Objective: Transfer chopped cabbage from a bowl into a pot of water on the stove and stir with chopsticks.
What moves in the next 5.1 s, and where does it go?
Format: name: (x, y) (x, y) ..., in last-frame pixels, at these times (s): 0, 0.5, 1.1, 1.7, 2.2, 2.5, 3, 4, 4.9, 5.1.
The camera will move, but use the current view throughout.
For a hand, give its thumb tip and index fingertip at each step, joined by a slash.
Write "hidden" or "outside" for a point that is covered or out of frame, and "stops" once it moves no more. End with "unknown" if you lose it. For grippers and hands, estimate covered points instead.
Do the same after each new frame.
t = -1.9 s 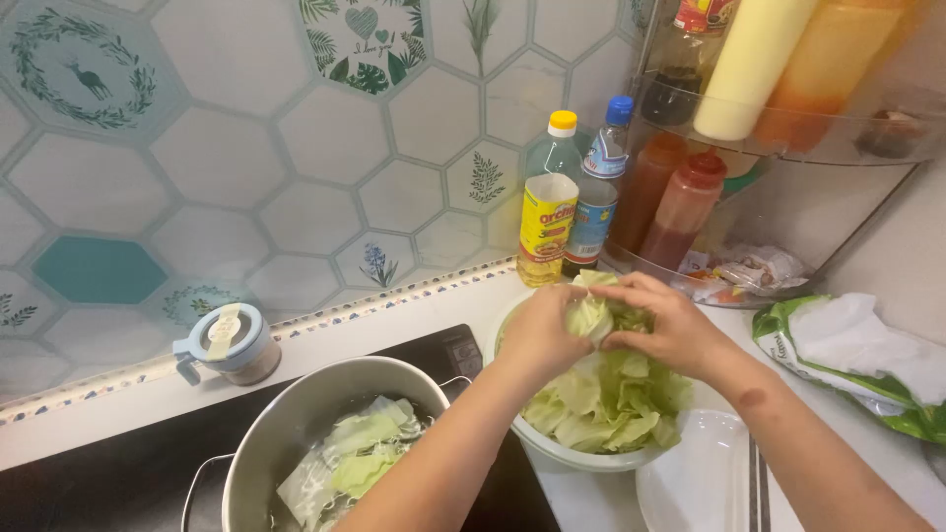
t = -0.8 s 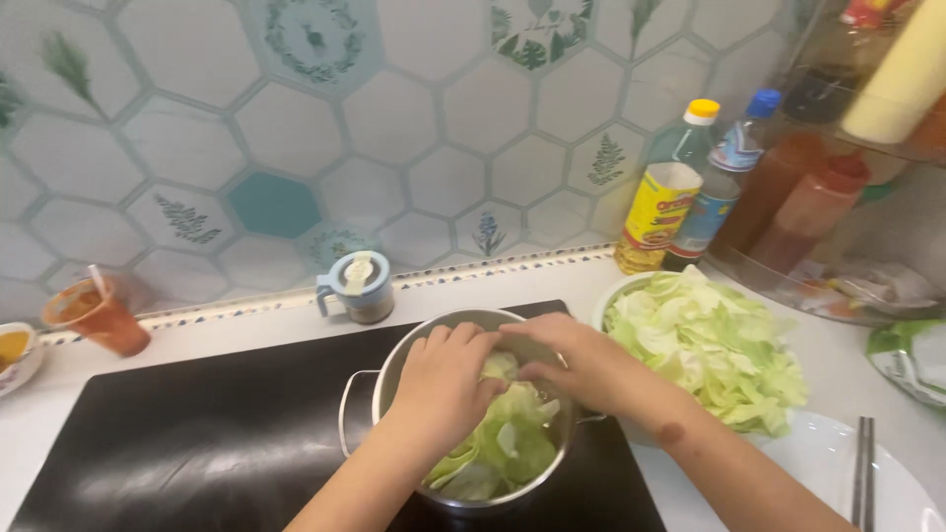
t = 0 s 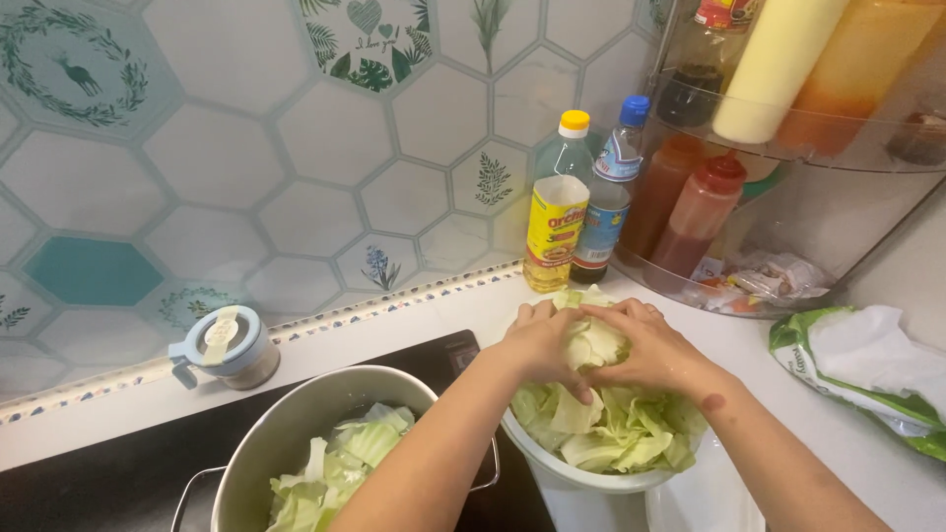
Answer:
handful of chopped cabbage: (591, 337) (608, 321) (631, 297) (520, 297) outside (323, 514) hidden hidden hidden hidden
handful of chopped cabbage: hidden hidden hidden hidden hidden hidden hidden (607, 345) (295, 519) (320, 513)
left hand: (582, 412)/(570, 308) (572, 350)/(593, 330) (596, 307)/(620, 294) (475, 333)/(504, 308) outside/(259, 506) (290, 525)/(296, 515) (561, 429)/(550, 375) (599, 373)/(602, 327) outside/(283, 478) outside/(312, 508)
right hand: (593, 384)/(584, 305) (625, 360)/(599, 320) (645, 337)/(622, 288) (554, 356)/(511, 291) outside/(278, 476) outside/(316, 531) (610, 437)/(641, 341) (616, 346)/(607, 323) outside/(296, 452) outside/(322, 476)

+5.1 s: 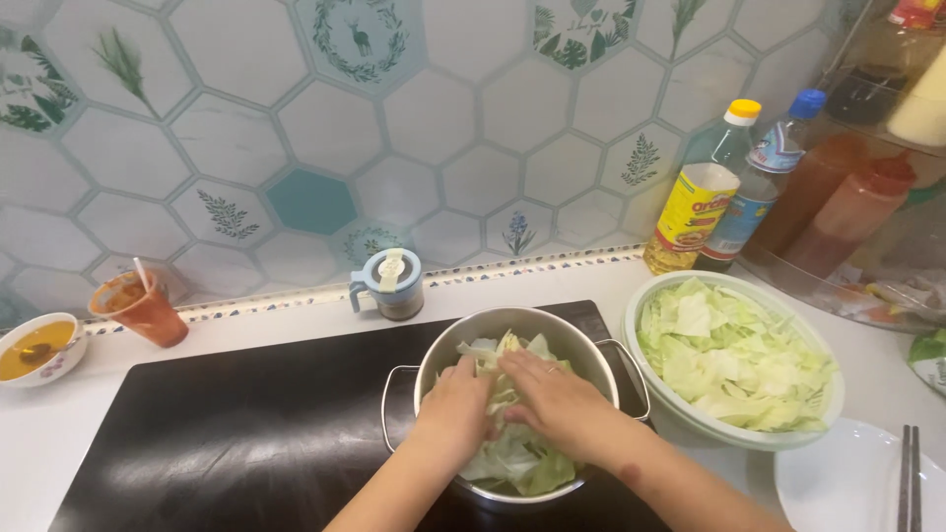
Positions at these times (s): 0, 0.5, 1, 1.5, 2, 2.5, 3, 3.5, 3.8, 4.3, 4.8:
handful of chopped cabbage: hidden hidden hidden (721, 317) (727, 331) (778, 292) (580, 318) (496, 401) hidden hidden hidden
left hand: (491, 439)/(493, 389) (671, 373)/(652, 346) (711, 406)/(693, 391) (713, 351)/(680, 275) (710, 355)/(703, 287) (763, 301)/(773, 282) (571, 352)/(575, 303) (492, 435)/(487, 374) (509, 431)/(494, 375) (766, 412)/(714, 364) (718, 378)/(693, 304)
right hand: (509, 419)/(505, 364) (741, 365)/(747, 301) (752, 358)/(740, 351) (715, 338)/(747, 284) (719, 365)/(725, 276) (773, 319)/(773, 282) (590, 357)/(581, 308) (498, 431)/(498, 373) (526, 431)/(512, 373) (816, 438)/(764, 387) (768, 354)/(768, 318)

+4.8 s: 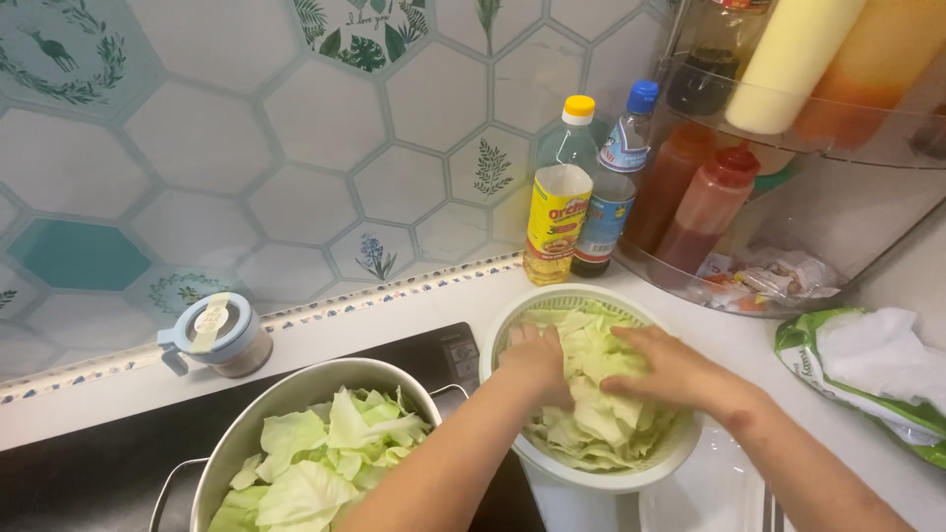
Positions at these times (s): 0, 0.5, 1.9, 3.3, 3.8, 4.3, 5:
handful of chopped cabbage: (591, 362) (599, 361) (427, 327) (290, 500) hidden hidden hidden
handful of chopped cabbage: hidden hidden hidden hidden (570, 416) (589, 378) (438, 373)
left hand: (568, 411)/(544, 326) (589, 392)/(588, 344) (444, 405)/(442, 294) outside/(278, 462) (528, 449)/(542, 372) (556, 391)/(565, 371) (404, 404)/(410, 365)
right hand: (611, 380)/(615, 335) (603, 397)/(597, 335) (442, 392)/(428, 285) (354, 528)/(328, 447) (580, 483)/(587, 366) (607, 406)/(585, 367) (432, 398)/(418, 311)

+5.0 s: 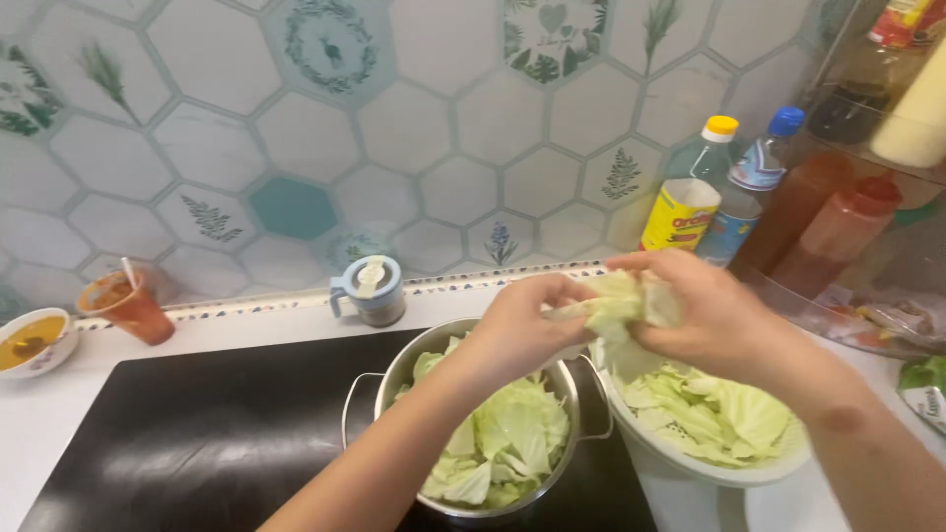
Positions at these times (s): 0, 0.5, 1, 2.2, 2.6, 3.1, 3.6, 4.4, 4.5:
pair of dark chopsticks: (887, 515) (887, 515) (887, 515) (645, 371) (493, 424) (523, 343) (482, 374) (478, 353) (499, 319)
handful of chopped cabbage: (621, 313) (454, 405) hidden hidden hidden hidden hidden hidden hidden
left hand: (597, 330)/(593, 307) (442, 419)/(430, 348) (560, 412)/(561, 320) (401, 404)/(378, 374) (371, 390)/(381, 397) (376, 377)/(385, 399) stops
right hand: (618, 329)/(610, 263) (470, 413)/(447, 352) (677, 369)/(677, 347) (614, 365)/(613, 355) (469, 415)/(469, 410) (504, 338)/(503, 331) (461, 380)/(471, 375) (456, 344)/(478, 357) (489, 292)/(503, 317)

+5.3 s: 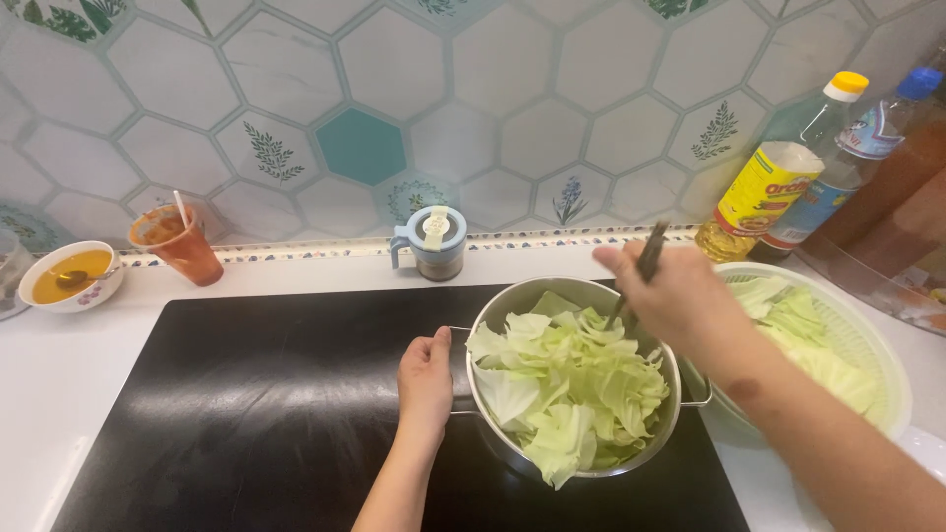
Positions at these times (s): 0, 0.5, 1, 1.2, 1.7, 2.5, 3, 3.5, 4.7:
pair of dark chopsticks: (636, 281) (666, 257) (650, 301) (648, 276) (682, 265) (615, 308) (629, 303) (755, 238) (579, 360)
right hand: (609, 257)/(622, 275) (636, 223)/(636, 258) (613, 283)/(617, 309) (619, 250)/(623, 279) (659, 226)/(653, 261) (583, 301)/(595, 325) (599, 297)/(609, 301) (708, 230)/(708, 245) (555, 367)/(559, 371)

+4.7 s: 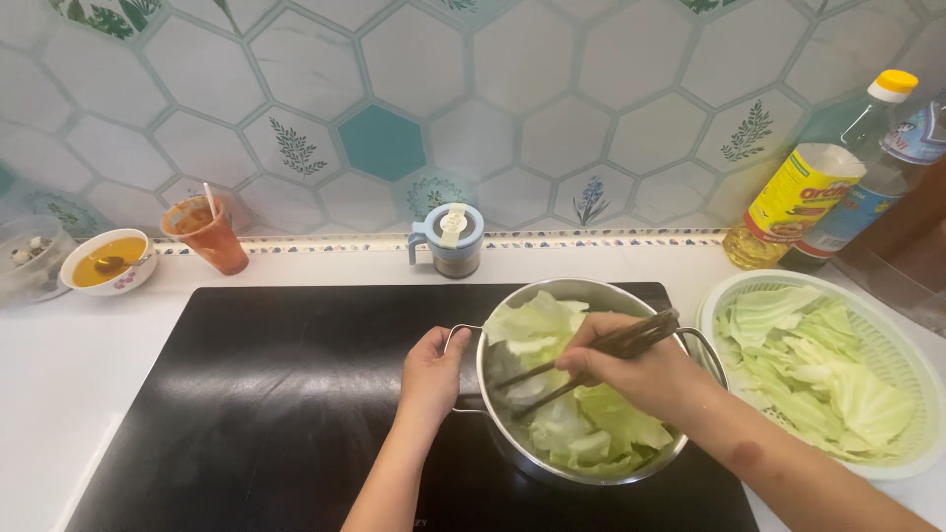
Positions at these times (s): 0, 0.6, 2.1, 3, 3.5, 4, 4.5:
pair of dark chopsticks: (588, 361) (584, 348) (690, 311) (615, 319) (656, 294) (636, 288) (607, 323)
left hand: (466, 334)/(466, 348) (465, 330)/(467, 350) (462, 331)/(460, 354) (455, 333)/(456, 357) stops
right hand: (563, 367)/(567, 371) (561, 338)/(568, 348) (648, 287)/(648, 306) (584, 310)/(603, 321) (625, 276)/(633, 290) (602, 274)/(615, 287) (571, 326)/(593, 333)

